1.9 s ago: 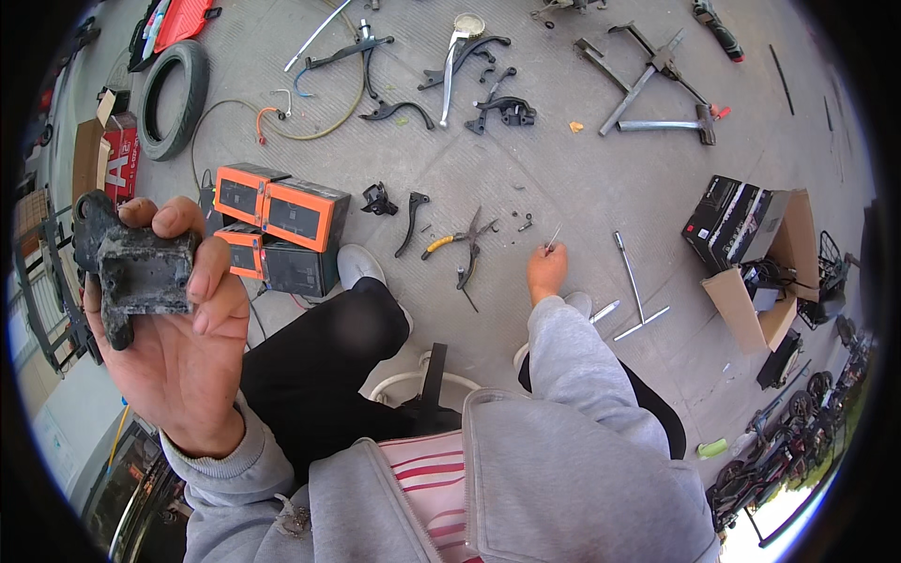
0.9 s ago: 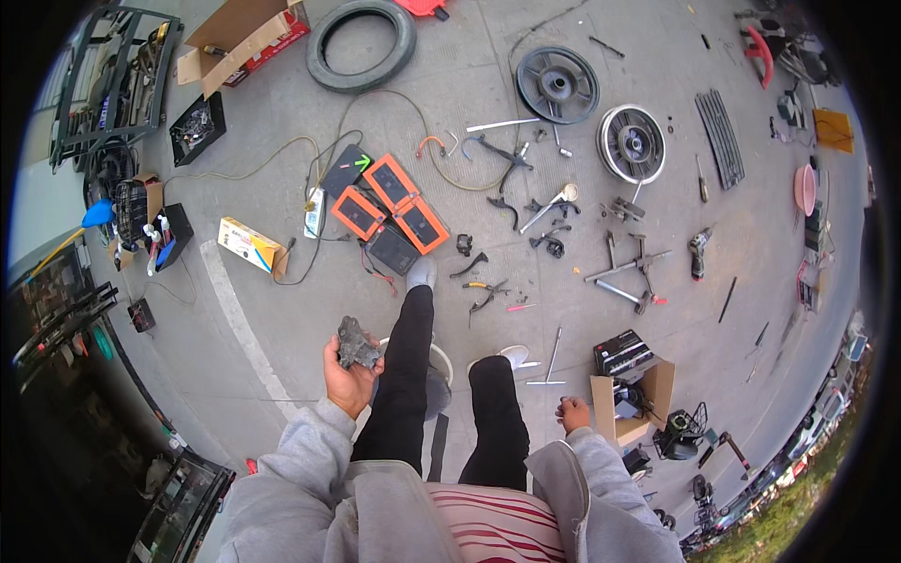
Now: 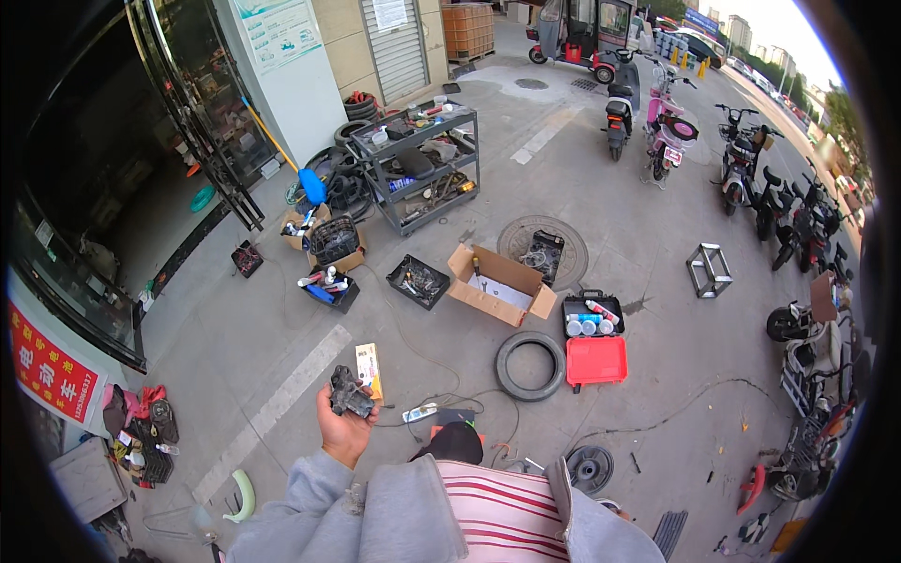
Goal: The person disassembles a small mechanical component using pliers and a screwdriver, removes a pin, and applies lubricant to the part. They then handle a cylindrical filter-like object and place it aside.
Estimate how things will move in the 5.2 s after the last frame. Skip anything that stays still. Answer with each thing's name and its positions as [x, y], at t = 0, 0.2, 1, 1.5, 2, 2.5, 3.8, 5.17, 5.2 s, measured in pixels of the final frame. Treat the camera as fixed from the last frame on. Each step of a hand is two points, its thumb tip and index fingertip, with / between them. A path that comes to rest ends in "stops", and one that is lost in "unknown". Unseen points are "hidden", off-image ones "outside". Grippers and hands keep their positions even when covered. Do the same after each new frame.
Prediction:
dark metal brake master cylinder body: [351, 394] [331, 382] [319, 207] [346, 159] [382, 117] [375, 112] [402, 104] [386, 124] [385, 123]
white and red sealant tube: [421, 120] [421, 120] [421, 120] [421, 120] [421, 120] [421, 120] [470, 58] hidden hidden
crumpled clear plastic bag: hidden hidden [454, 113] [454, 113] [454, 113] [447, 110] [475, 84] [442, 106] [442, 106]
left hand: [322, 384]/[354, 383] [305, 376]/[333, 371] [302, 204]/[319, 201] [332, 157]/[346, 155] [369, 114]/[380, 114] [363, 110]/[372, 110] [392, 102]/[396, 104] [377, 124]/[381, 126] [376, 123]/[380, 125]
right hand: [610, 505]/[611, 507] [610, 443]/[609, 444] [537, 287]/[542, 292] [516, 233]/[520, 239] [549, 210]/[553, 215] [462, 125]/[463, 114] [485, 76]/[484, 76] [413, 131]/[412, 130] [411, 128]/[410, 127]

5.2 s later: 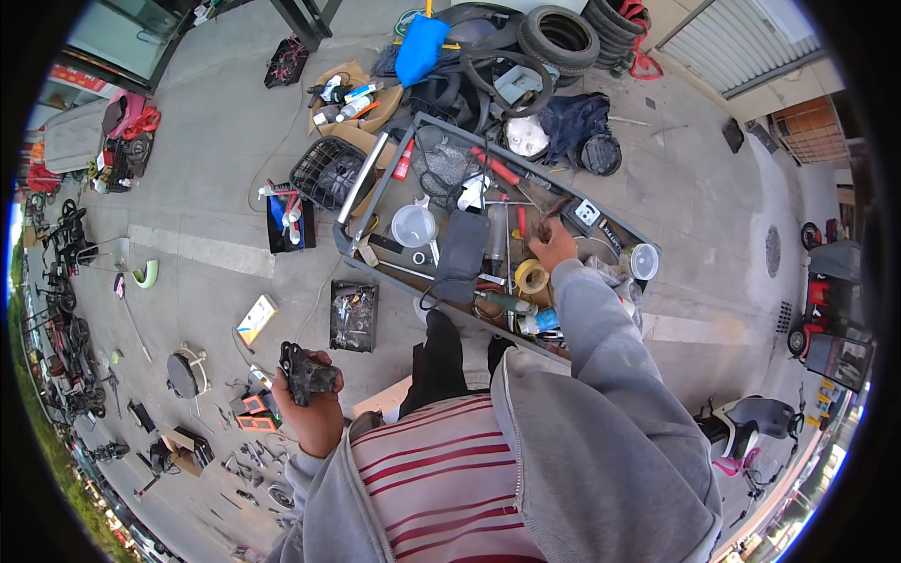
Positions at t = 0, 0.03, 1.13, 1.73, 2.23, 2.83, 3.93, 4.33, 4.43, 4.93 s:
dark metal brake master cylinder body: [307, 374] [309, 372] [388, 387] [330, 431] [324, 431] [309, 428] [303, 413] [308, 410] [311, 415] [340, 401]
rusty long-nose pliers with dark handles: [546, 225] [547, 224] [581, 376] [473, 403] [436, 559] outside hidden hidden hidden [423, 526]
left hand: [275, 374]/[303, 356] [276, 369]/[305, 351] [352, 403]/[384, 352] [298, 448]/[325, 393] [287, 455]/[310, 399] [265, 441]/[300, 378] [263, 424]/[294, 380] [272, 421]/[299, 373] [279, 427]/[304, 381] [317, 429]/[331, 389]
right hand: [530, 239]/[540, 227] [531, 236]/[540, 223] [604, 416]/[531, 389] [514, 421]/[498, 380] [527, 525]/[521, 541] outside [479, 550]/[464, 556] [479, 552]/[471, 556] [477, 556]/[470, 558] [487, 501]/[477, 496]

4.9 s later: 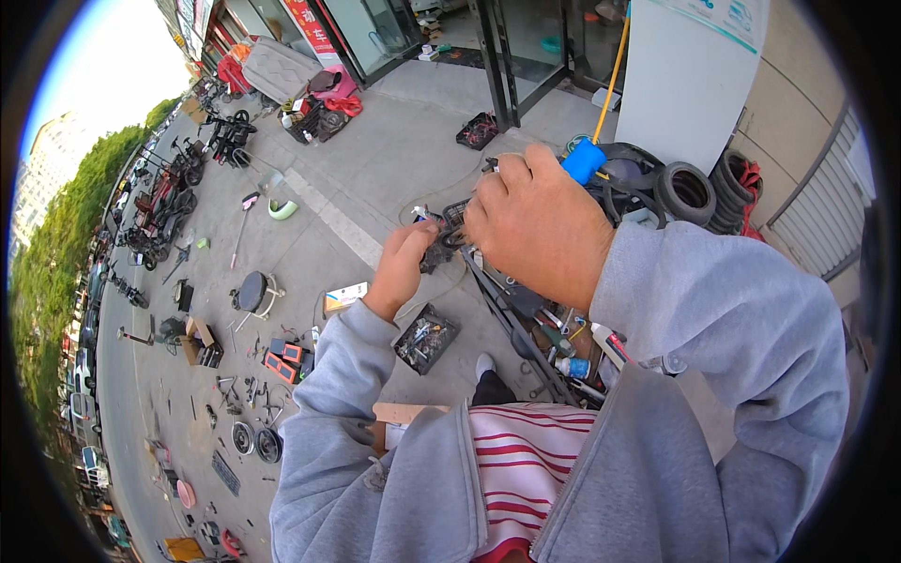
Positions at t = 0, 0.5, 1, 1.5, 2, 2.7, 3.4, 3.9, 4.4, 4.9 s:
dark metal brake master cylinder body: [445, 236] [443, 244] [445, 250] [415, 268] [422, 270] [406, 312] [335, 392] [280, 428] [246, 450] [248, 458]
rusty long-nose pliers with dark handles: [467, 232] [476, 230] [486, 227] [496, 224] [456, 258] [491, 256] [322, 304] [242, 365] [253, 420] [254, 429]
left hand: [427, 232]/[441, 237] [417, 235]/[440, 238] [422, 238]/[446, 241] [395, 256]/[429, 246] [400, 258]/[432, 248] [373, 302]/[425, 298] [306, 378]/[356, 374] [255, 420]/[285, 403] [231, 457]/[236, 434] [246, 465]/[239, 453]
right hand: [506, 230]/[506, 213] [504, 241]/[510, 228] [518, 234]/[514, 222] [563, 227]/[540, 191] [509, 244]/[507, 226] [487, 310]/[475, 296] [332, 333]/[332, 341] [271, 388]/[261, 383] [276, 424]/[273, 421] [276, 421]/[258, 414]

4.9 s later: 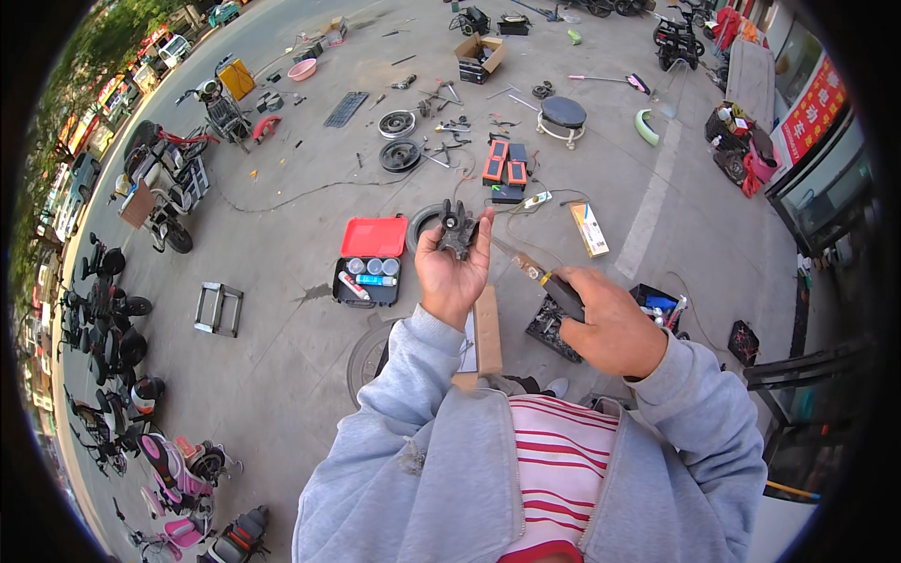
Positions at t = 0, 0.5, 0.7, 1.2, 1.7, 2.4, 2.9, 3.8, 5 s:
dark metal brake master cylinder body: [456, 229] [462, 216] [462, 218] [433, 221] [416, 220] [400, 219] [396, 219] [400, 223] [405, 220]
rusty long-nose pliers with dark handles: [535, 270] [526, 237] [518, 232] [470, 238] [442, 237] [425, 238] [428, 236] [444, 245] [436, 232]
left hand: [441, 225]/[459, 213] [436, 204]/[470, 200] [423, 203]/[454, 200] [413, 205]/[433, 201] [400, 209]/[422, 200] [378, 206]/[401, 205] [369, 203]/[402, 207] [378, 211]/[396, 207] [389, 209]/[413, 215]
right hand: [569, 324]/[560, 277] [575, 291]/[564, 238] [572, 286]/[560, 232] [528, 278]/[518, 235] [488, 273]/[486, 240] [469, 275]/[468, 242] [472, 271]/[471, 237] [501, 277]/[499, 252] [480, 266]/[483, 241]

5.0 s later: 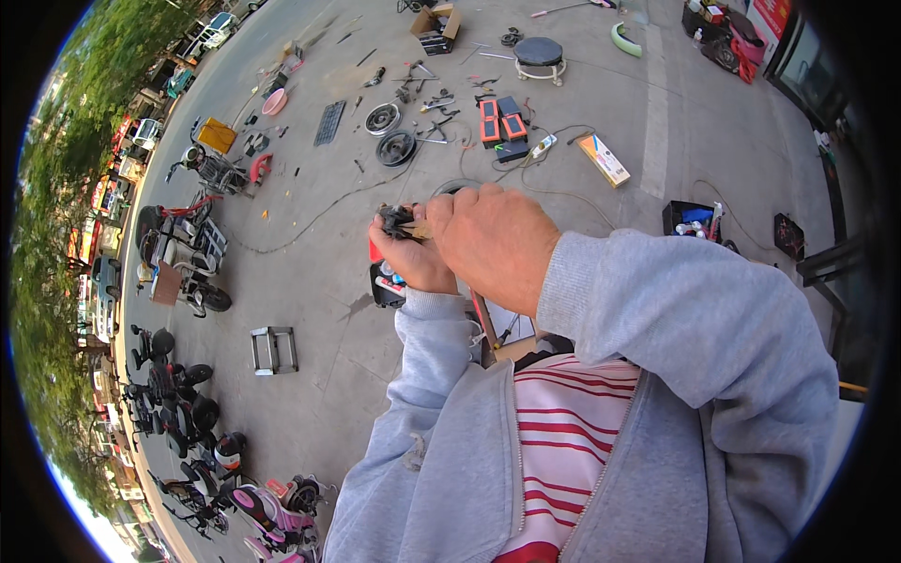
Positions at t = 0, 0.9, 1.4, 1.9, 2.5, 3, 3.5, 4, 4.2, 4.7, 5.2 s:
dark metal brake master cylinder body: [396, 221] [400, 225] [424, 238] [492, 240] [513, 249] [514, 245] [433, 231] [421, 237] [416, 237] [407, 239] [401, 237]
rusty long-nose pliers with dark handles: [420, 228] [461, 256] [474, 236] [525, 148] [575, 168] [578, 179] [505, 261] [472, 259] [459, 257] [446, 259] [437, 256]
left hand: [377, 216]/[402, 213] [377, 216]/[397, 208] [409, 218]/[424, 217] [470, 216]/[493, 207] [499, 218]/[530, 209] [491, 212]/[516, 212] [410, 218]/[430, 204] [398, 227]/[416, 210] [391, 230]/[409, 214] [382, 231]/[400, 216] [373, 229]/[391, 212]
right hand: [478, 248]/[472, 221] [528, 277]/[524, 255] [506, 278]/[508, 285] [548, 197]/[517, 206] [582, 220]/[547, 239] [603, 248]/[567, 244] [565, 308]/[564, 279] [540, 304]/[545, 290] [534, 307]/[543, 295] [515, 309]/[527, 292] [505, 306]/[510, 283]

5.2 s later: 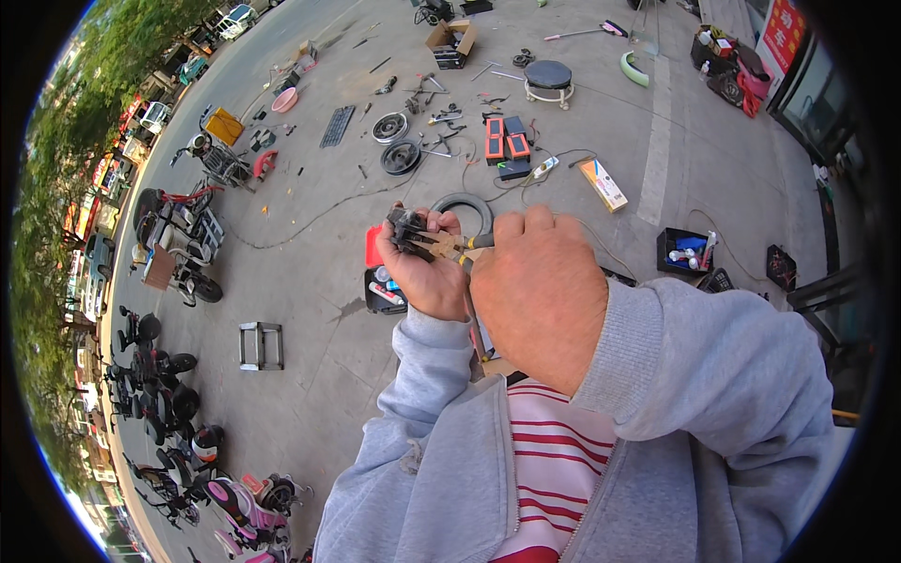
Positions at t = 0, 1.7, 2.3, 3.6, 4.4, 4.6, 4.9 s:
dark metal brake master cylinder body: [410, 232] [408, 234] [421, 235] [461, 228] [480, 255] [503, 265] [518, 263]
rusty long-nose pliers with dark handles: [448, 246] [443, 242] [464, 244] [509, 243] [573, 252] [579, 257] [587, 263]
small cylindrical piston with spring: hidden hidden hidden hidden [528, 217] [535, 218] [545, 224]
left hand: [384, 222]/[402, 208] [385, 226]/[407, 220] [401, 228]/[417, 223] [434, 216]/[438, 215] [464, 235]/[491, 228] [490, 246]/[523, 229] [506, 244]/[545, 226]
right hand: [508, 298]/[513, 277] [498, 269]/[504, 248] [522, 269]/[521, 250] [549, 274]/[554, 262] [590, 289]/[595, 261] [595, 295]/[601, 262] [607, 302]/[613, 263]

